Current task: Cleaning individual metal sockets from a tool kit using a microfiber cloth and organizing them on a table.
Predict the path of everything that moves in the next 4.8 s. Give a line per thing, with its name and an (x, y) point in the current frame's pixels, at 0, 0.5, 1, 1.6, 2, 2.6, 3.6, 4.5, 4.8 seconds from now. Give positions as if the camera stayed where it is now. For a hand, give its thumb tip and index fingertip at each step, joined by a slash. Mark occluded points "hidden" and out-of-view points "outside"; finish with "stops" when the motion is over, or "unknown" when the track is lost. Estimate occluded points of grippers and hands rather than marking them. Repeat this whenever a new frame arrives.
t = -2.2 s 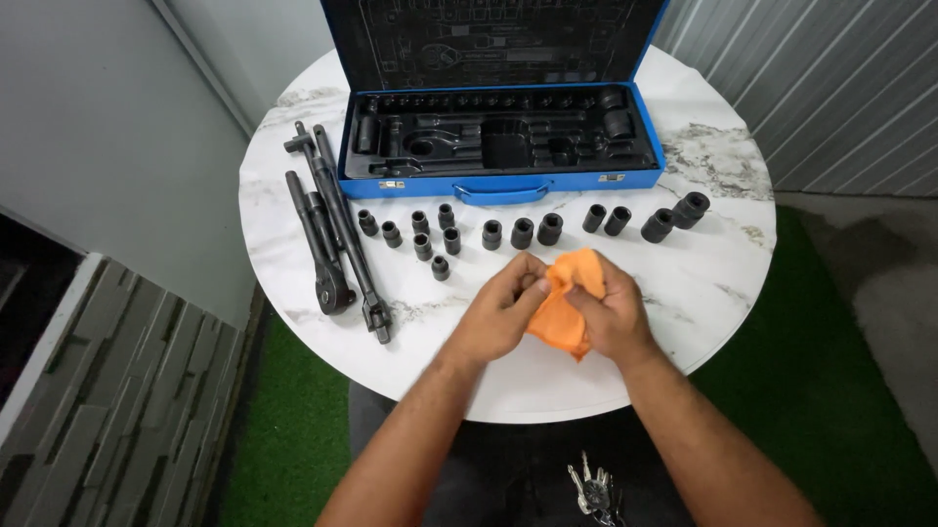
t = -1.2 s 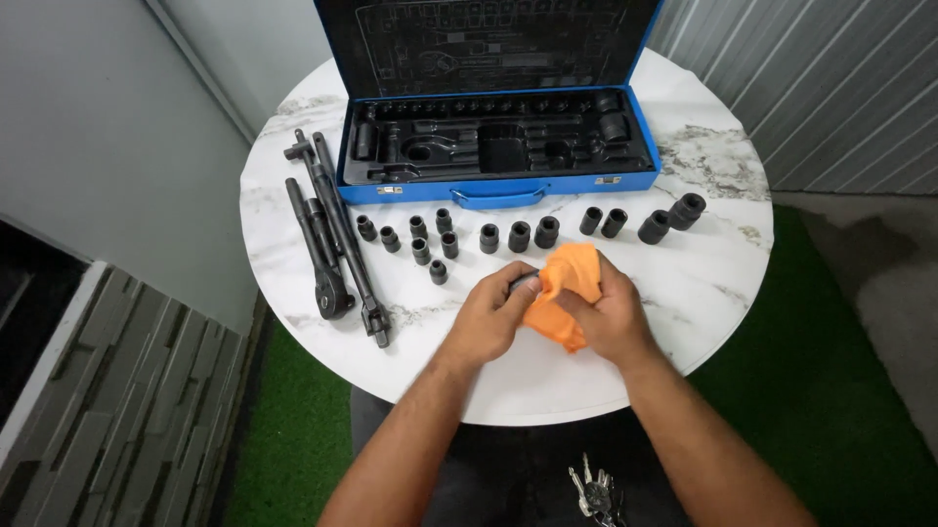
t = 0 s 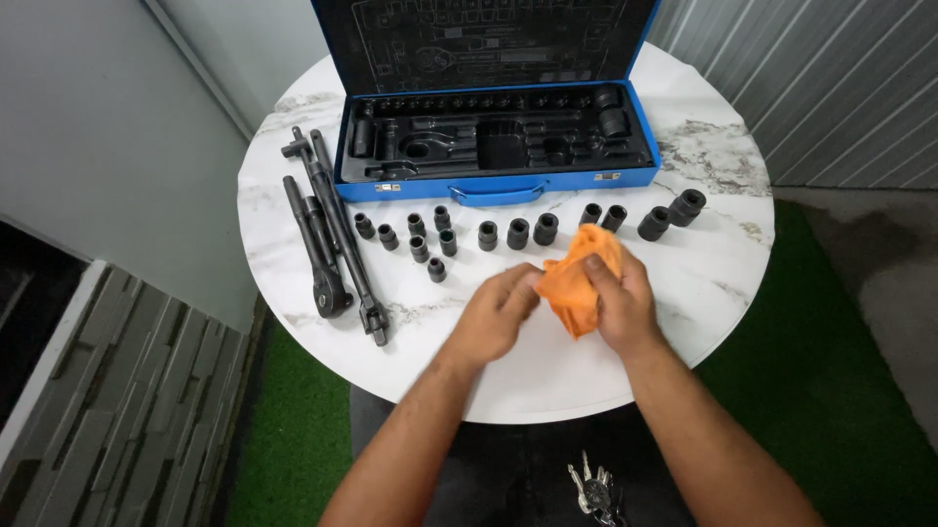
orange microfiber cloth: (577, 281) (561, 296) (562, 296) (560, 291) (565, 290) (563, 289) (573, 278) (573, 277) (565, 289)
black universal joint socket: hidden hidden (518, 282) (517, 289) (523, 284) (531, 276) (538, 296) (539, 269) (538, 267)
left hand: (536, 278)/(553, 296) (538, 283)/(547, 299) (535, 282)/(548, 285) (549, 297)/(550, 274) (552, 311)/(554, 297) (550, 296)/(540, 279) (557, 298)/(555, 289) (529, 270)/(537, 298) (546, 298)/(549, 306)
right hand: (584, 247)/(581, 259) (550, 306)/(557, 286) (553, 300)/(556, 283) (557, 287)/(563, 267) (576, 261)/(583, 299) (553, 295)/(564, 275) (579, 268)/(579, 266) (564, 272)/(570, 258) (574, 275)/(574, 282)

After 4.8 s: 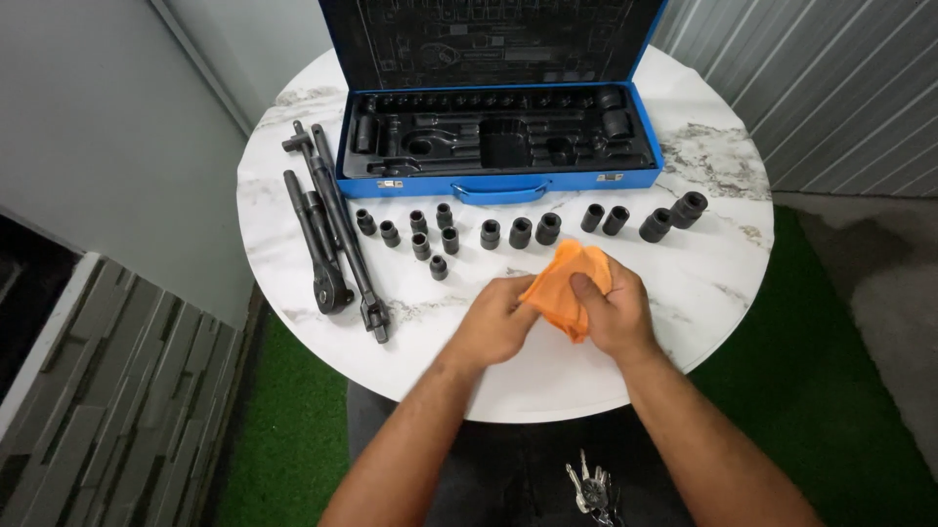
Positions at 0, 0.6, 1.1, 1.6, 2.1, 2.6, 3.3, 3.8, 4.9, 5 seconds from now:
orange microfiber cloth: (566, 288) (596, 269) (565, 292) (568, 285) (561, 294) (571, 286) (599, 270) (572, 286) (557, 295) (578, 287)
black universal joint socket: (540, 265) (537, 261) hidden hidden hidden (540, 299) (543, 265) (540, 296) hidden hidden
left hand: (547, 296)/(550, 304) (527, 270)/(537, 279) (544, 287)/(541, 306) (546, 282)/(544, 308) (538, 278)/(543, 304) (558, 304)/(555, 302) (545, 284)/(546, 269) (546, 298)/(556, 271) (523, 278)/(535, 279) (538, 285)/(543, 285)
right hand: (575, 274)/(575, 281) (619, 243)/(611, 240) (575, 281)/(575, 282) (577, 265)/(578, 274) (548, 289)/(557, 271) (580, 274)/(581, 269) (624, 240)/(602, 250) (574, 272)/(577, 266) (550, 301)/(557, 278) (578, 277)/(576, 273)

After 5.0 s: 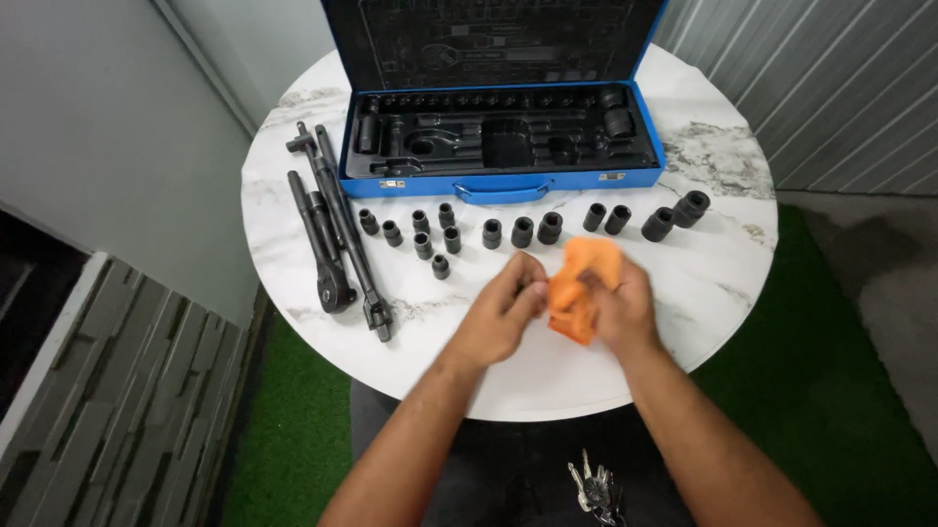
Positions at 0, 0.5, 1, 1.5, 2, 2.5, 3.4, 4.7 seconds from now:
orange microfiber cloth: (582, 288) (572, 288) (571, 285) (576, 290) (577, 288) (572, 291) (602, 273) (596, 274)
black universal joint socket: hidden (520, 292) (530, 281) (524, 291) (536, 298) (541, 291) (551, 277) (543, 277)
left hand: (541, 286)/(547, 285) (544, 291)/(554, 270) (549, 293)/(549, 270) (547, 301)/(550, 283) (551, 305)/(551, 283) (556, 309)/(553, 290) (543, 293)/(548, 272) (542, 282)/(542, 265)
right hand: (582, 278)/(580, 274) (560, 279)/(572, 261) (567, 268)/(569, 263) (572, 277)/(573, 273) (579, 275)/(581, 274) (573, 276)/(569, 280) (636, 244)/(611, 256) (625, 236)/(610, 236)

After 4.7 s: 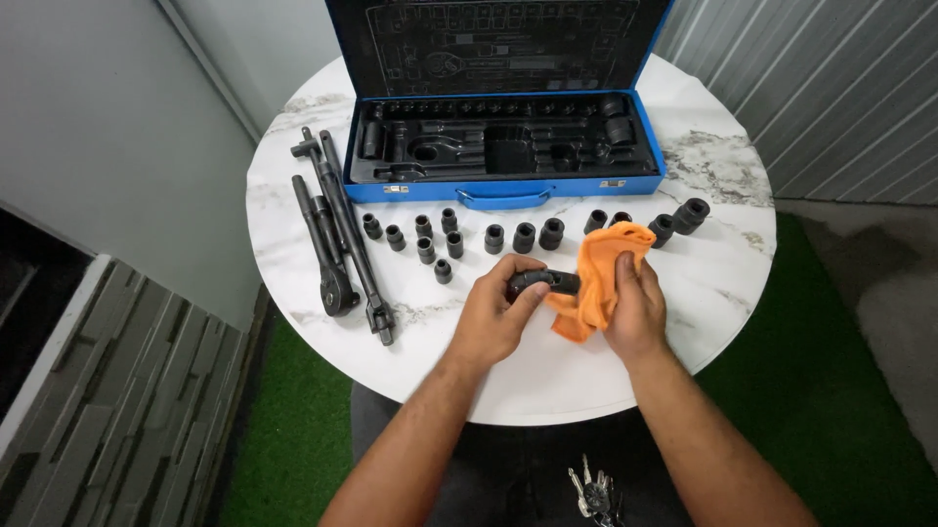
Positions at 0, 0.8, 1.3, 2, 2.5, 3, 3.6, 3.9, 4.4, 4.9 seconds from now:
orange microfiber cloth: (596, 278) (557, 295) (555, 306) (552, 309) (550, 309) (547, 302) (545, 305) (546, 306) (548, 303) (583, 288)
black universal joint socket: (545, 281) (440, 164) (414, 147) (389, 132) (395, 136) (395, 141) stops
small black socket: (443, 271) (443, 271) (443, 271) (443, 271) (443, 271) (443, 271) (443, 271) (443, 271) (483, 262) (527, 252)
left hand: (543, 286)/(543, 269) (468, 170)/(447, 170) (388, 127)/(392, 134) (393, 138)/(395, 135) (401, 150)/(396, 129) (395, 156)/(393, 133) (361, 238)/(366, 219) (391, 238)/(386, 227) (449, 275)/(442, 266) (527, 260)/(531, 243)
right hand: (626, 242)/(611, 241) (569, 301)/(572, 295) (560, 310)/(560, 299) (556, 312)/(564, 310) (557, 314)/(568, 313) (554, 308)/(563, 304) (555, 315)/(564, 308) (558, 314)/(567, 313) (557, 311)/(564, 307) (604, 273)/(591, 262)

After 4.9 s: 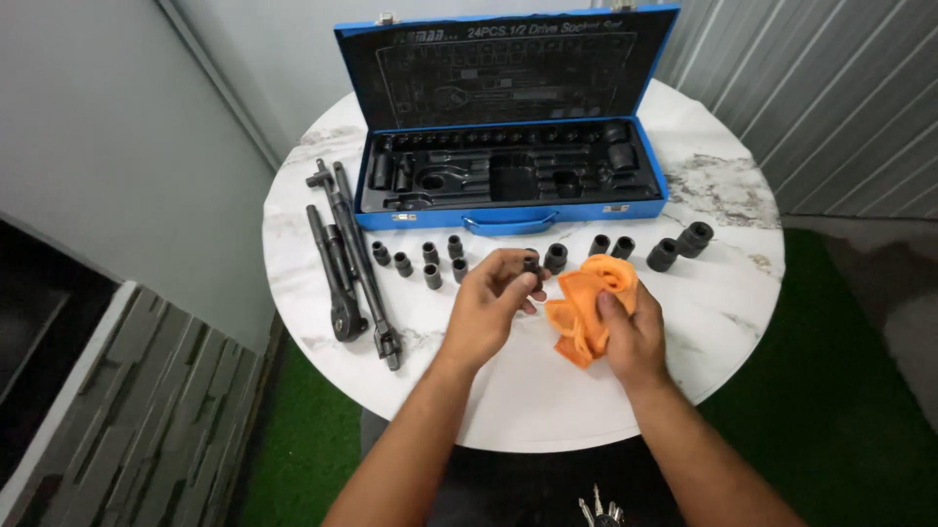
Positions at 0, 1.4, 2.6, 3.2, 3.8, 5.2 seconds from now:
orange microfiber cloth: (589, 305) (586, 302) (594, 309) (652, 293) (618, 299) (593, 310)
small black socket: (532, 269) (450, 287) stops
short black extension bar: (340, 258) (340, 258) (549, 275) (584, 284) (584, 305) (585, 291)
left hand: (533, 278)/(536, 261) (326, 234)/(315, 231) (501, 240)/(495, 251) (554, 307)/(563, 306) (581, 329)/(574, 328) (573, 324)/(571, 311)
right hand: (610, 290)/(597, 278) (584, 293)/(589, 289) (615, 297)/(605, 272) (694, 265)/(666, 267) (611, 277)/(613, 281) (562, 315)/(573, 298)

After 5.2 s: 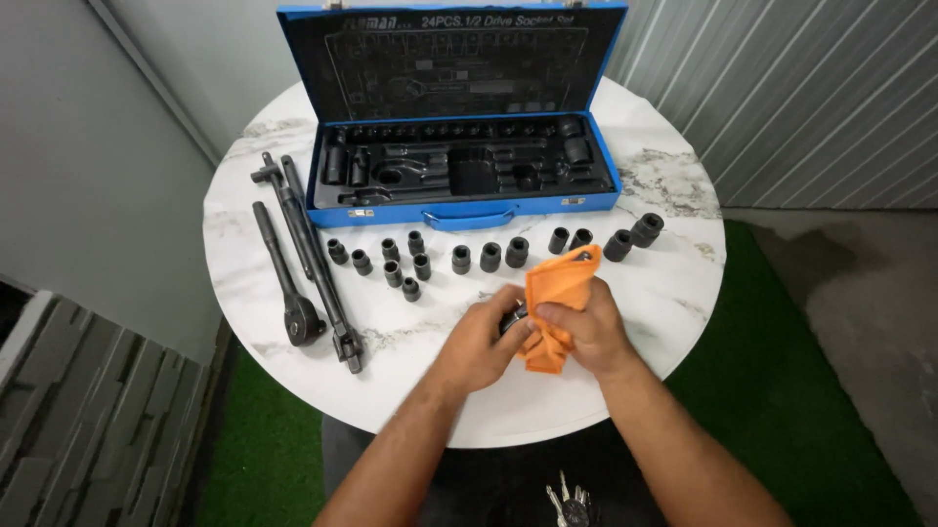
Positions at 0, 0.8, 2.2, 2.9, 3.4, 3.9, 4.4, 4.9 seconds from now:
orange microfiber cloth: (557, 305) (586, 297) (583, 289) (548, 304) (544, 310) stops
short black extension bar: (548, 287) (557, 296) (556, 289) (547, 255) (508, 254) stops
left hand: (537, 320)/(535, 307) (534, 311)/(531, 324) (532, 308)/(529, 324) (517, 299)/(527, 317) (507, 291)/(527, 297) (507, 289)/(526, 295) (519, 305)/(521, 298) (522, 301)/(524, 300)
right hand: (526, 311)/(537, 293) (576, 280)/(575, 255) (575, 266)/(579, 270) (524, 301)/(538, 290) (534, 306)/(532, 286) (530, 309)/(527, 288) (540, 308)/(540, 287) (539, 311)/(537, 290)

